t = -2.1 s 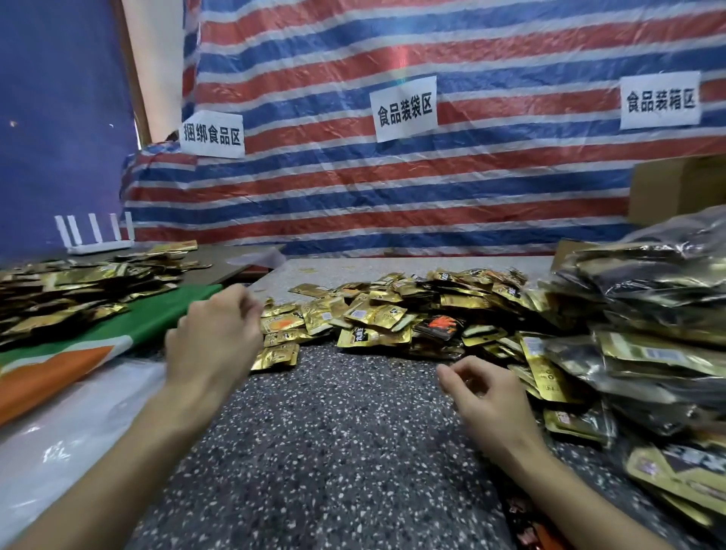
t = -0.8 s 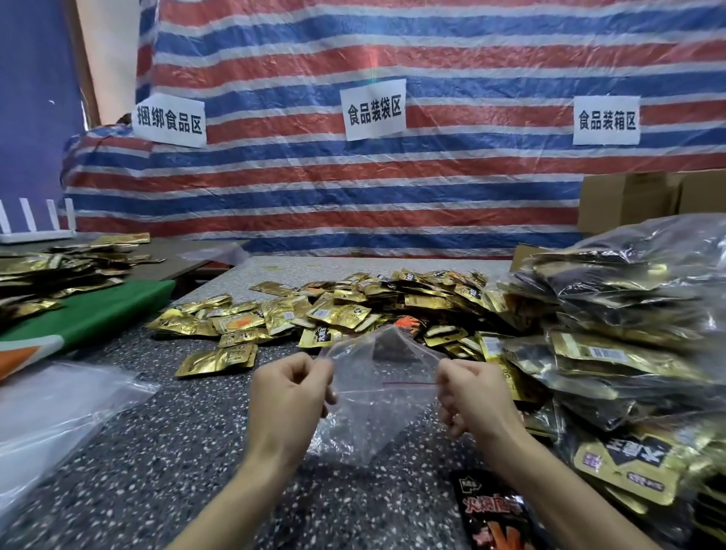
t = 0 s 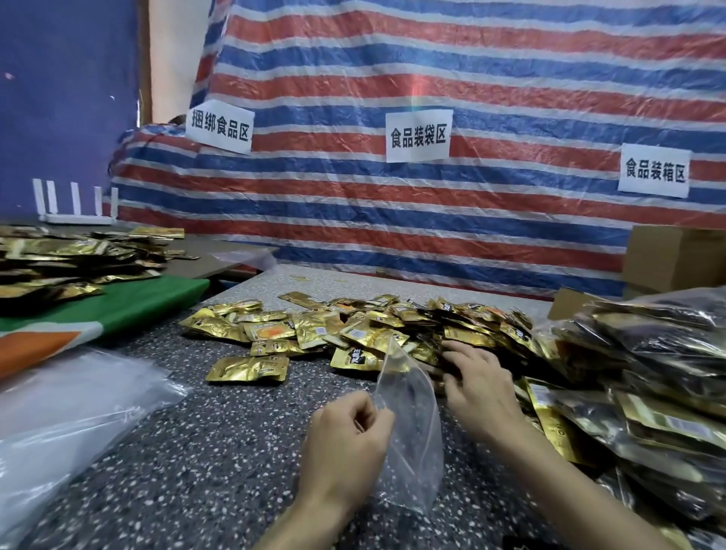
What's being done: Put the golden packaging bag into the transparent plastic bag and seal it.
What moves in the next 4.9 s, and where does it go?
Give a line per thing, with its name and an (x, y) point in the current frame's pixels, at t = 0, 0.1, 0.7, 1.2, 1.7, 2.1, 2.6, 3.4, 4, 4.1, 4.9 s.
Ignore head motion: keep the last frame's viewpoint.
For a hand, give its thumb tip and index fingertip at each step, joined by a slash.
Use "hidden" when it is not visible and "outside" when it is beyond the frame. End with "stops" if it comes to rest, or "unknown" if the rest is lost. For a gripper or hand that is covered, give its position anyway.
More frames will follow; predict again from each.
clear zip bag: (406, 431) (407, 431) (428, 465) (398, 465) (417, 459) (465, 445) (477, 442) (465, 462) (461, 485) (466, 488) (477, 492)
black and red snack packet: (452, 341) (451, 338) (445, 372) (435, 422) (425, 479) (455, 491) (476, 494) (467, 503) (462, 501) (467, 505) (472, 535)
golden snack packet: (372, 336) (372, 336) (372, 336) (372, 336) (372, 336) (372, 336) (381, 339) (381, 311) (476, 351) (487, 364) (468, 416)
left hand: (384, 414)/(373, 439) (384, 417)/(377, 438) (403, 423)/(403, 447) (410, 395)/(416, 423) (401, 386)/(401, 410) (395, 383)/(405, 415) (396, 365)/(389, 322) (371, 301)/(393, 296) (458, 345)/(483, 338) (467, 355)/(490, 345) (454, 387)/(460, 369)
right hand: (445, 371)/(439, 350) (453, 355)/(454, 338) (474, 354)/(484, 340) (436, 390)/(438, 369) (460, 411)/(466, 377) (521, 379)/(549, 389) (515, 384)/(534, 388) (511, 393)/(524, 396) (533, 371)/(532, 382) (534, 369)/(533, 378) (533, 366)/(532, 373)

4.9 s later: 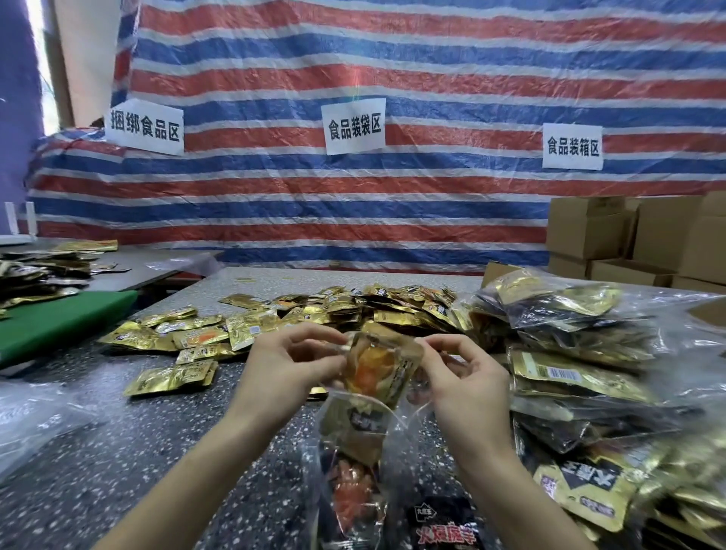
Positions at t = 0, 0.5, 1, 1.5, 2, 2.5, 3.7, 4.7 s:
clear zip bag: (363, 459) (362, 416) (336, 429) (340, 408) (354, 411) (345, 408) (332, 419) (331, 443)
black and red snack packet: (352, 499) (354, 526) (319, 485) (286, 445) (306, 494) (302, 492) (288, 500) (277, 509)
golden snack packet: (370, 391) (368, 456) (334, 467) (352, 453) (376, 462) (371, 461) (360, 461) (354, 470)
left hand: (347, 366)/(350, 348) (295, 313)/(329, 278) (359, 371)/(343, 343) (311, 305)/(324, 321) (290, 290)/(318, 315) (273, 298)/(298, 308) (283, 328)/(284, 322) (323, 358)/(323, 355)
right hand: (415, 336)/(413, 343) (423, 331)/(411, 324) (371, 380)/(380, 331) (419, 325)/(411, 320) (435, 323)/(418, 321) (442, 316)/(411, 325) (408, 338)/(396, 344) (377, 375)/(377, 366)

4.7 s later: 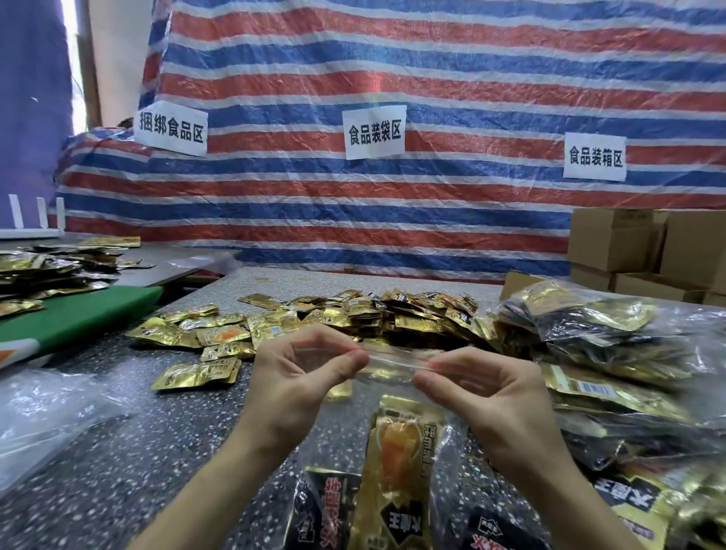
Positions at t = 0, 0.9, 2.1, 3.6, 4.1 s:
clear zip bag: (374, 448) (358, 443) (406, 427) (487, 391) (501, 393)
black and red snack packet: (323, 510) (315, 501) (344, 508) (458, 412) (448, 420)
golden snack packet: (397, 476) (384, 460) (422, 470) (497, 432) (494, 434)
left hand: (365, 363)/(364, 360) (393, 375)/(392, 371) (336, 331)/(354, 341) (363, 359)/(368, 348) (386, 392)/(389, 375)
right hand: (420, 383)/(418, 374) (391, 392)/(392, 384) (454, 369)/(456, 369) (495, 378)/(534, 329) (514, 373)/(597, 321)

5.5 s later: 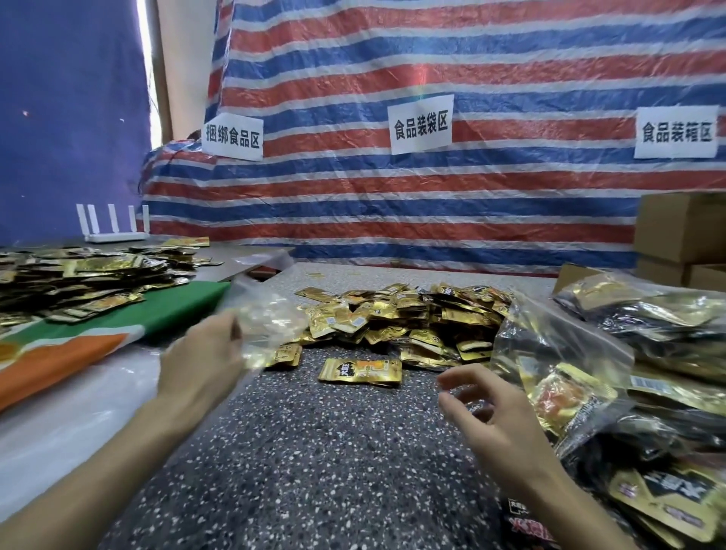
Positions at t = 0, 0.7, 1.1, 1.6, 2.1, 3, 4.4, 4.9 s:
clear zip bag: (263, 323) (452, 385) (438, 425) (417, 410) (427, 421) (402, 449) (432, 406) (437, 419)
golden snack packet: (360, 371) (360, 371) (360, 371) (360, 371) (360, 371) (360, 371) (394, 242) (430, 315)
left hand: (229, 334)/(236, 340) (419, 396)/(433, 397) (448, 388)/(439, 419) (393, 366)/(400, 391) (394, 340)/(426, 385) (350, 325)/(367, 335) (339, 218)/(345, 216) (414, 285)/(417, 294)
right hand: (433, 397)/(436, 385) (462, 382)/(457, 398) (424, 411)/(450, 438) (487, 376)/(502, 400) (405, 428)/(418, 365) (439, 381)/(428, 364) (487, 353)/(481, 325) (481, 346)/(468, 333)

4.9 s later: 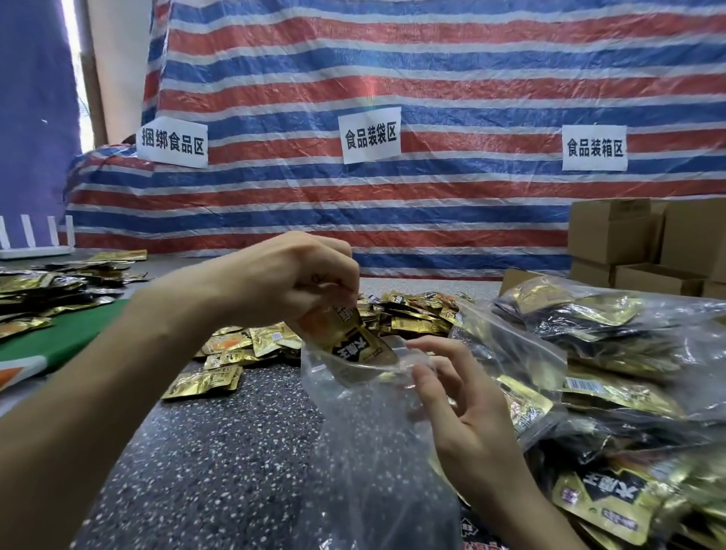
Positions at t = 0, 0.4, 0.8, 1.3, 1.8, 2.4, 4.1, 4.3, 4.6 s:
clear zip bag: (372, 448) (375, 472) (391, 478) (334, 456) (349, 434) (376, 410) (443, 400) (432, 404) (419, 412)
golden snack packet: (344, 337) (373, 409) (386, 417) (349, 386) (338, 455) (366, 447) (434, 437) (424, 445) (411, 452)
left hand: (348, 298)/(351, 308) (394, 351)/(399, 331) (347, 400)/(344, 403) (340, 366)/(312, 365) (321, 334)/(324, 306) (363, 382)/(366, 386) unknown
right hand: (418, 361)/(405, 348) (391, 386)/(392, 369) (429, 366)/(425, 353) (421, 363)/(409, 390) (442, 347)/(422, 377) (473, 343)/(451, 347) (499, 336)/(475, 336) (498, 332)/(476, 336) (491, 332)/(464, 334)

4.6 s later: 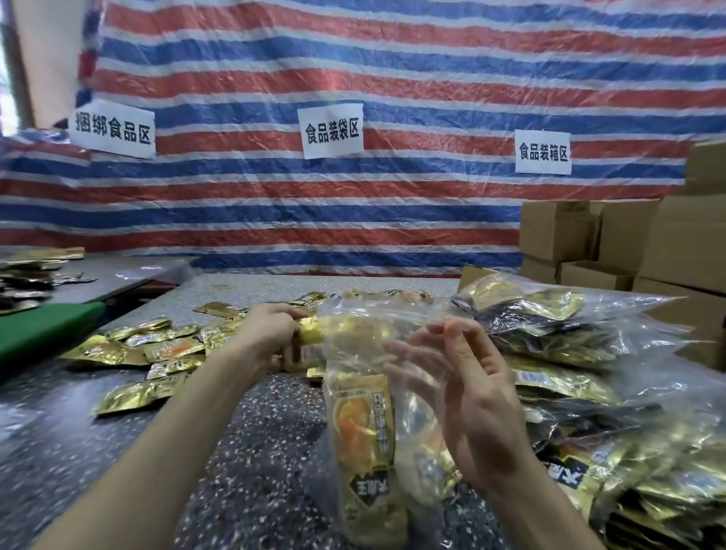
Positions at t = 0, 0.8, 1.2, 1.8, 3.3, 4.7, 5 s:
clear zip bag: (374, 414) (362, 417) (358, 430) (367, 441) (346, 411) (325, 409) (323, 413)
golden snack packet: (366, 456) (358, 458) (352, 463) (363, 470) (322, 459) (314, 430) (317, 434)
golden snack packet: (335, 338) (354, 262) (356, 296) (359, 299) (414, 257) (378, 245) (328, 290)
left hand: (295, 329)/(315, 326) (289, 216)/(326, 213) (305, 240)/(347, 243) (311, 245)/(357, 243) (317, 285)/(324, 287) (353, 339)/(360, 301) (314, 345)/(330, 311)
right hand: (446, 330)/(420, 332) (410, 348)/(410, 343) (414, 351)/(417, 342) (413, 346)/(420, 340) (405, 282)/(402, 265) (369, 272)/(360, 259) (341, 319)/(343, 305)

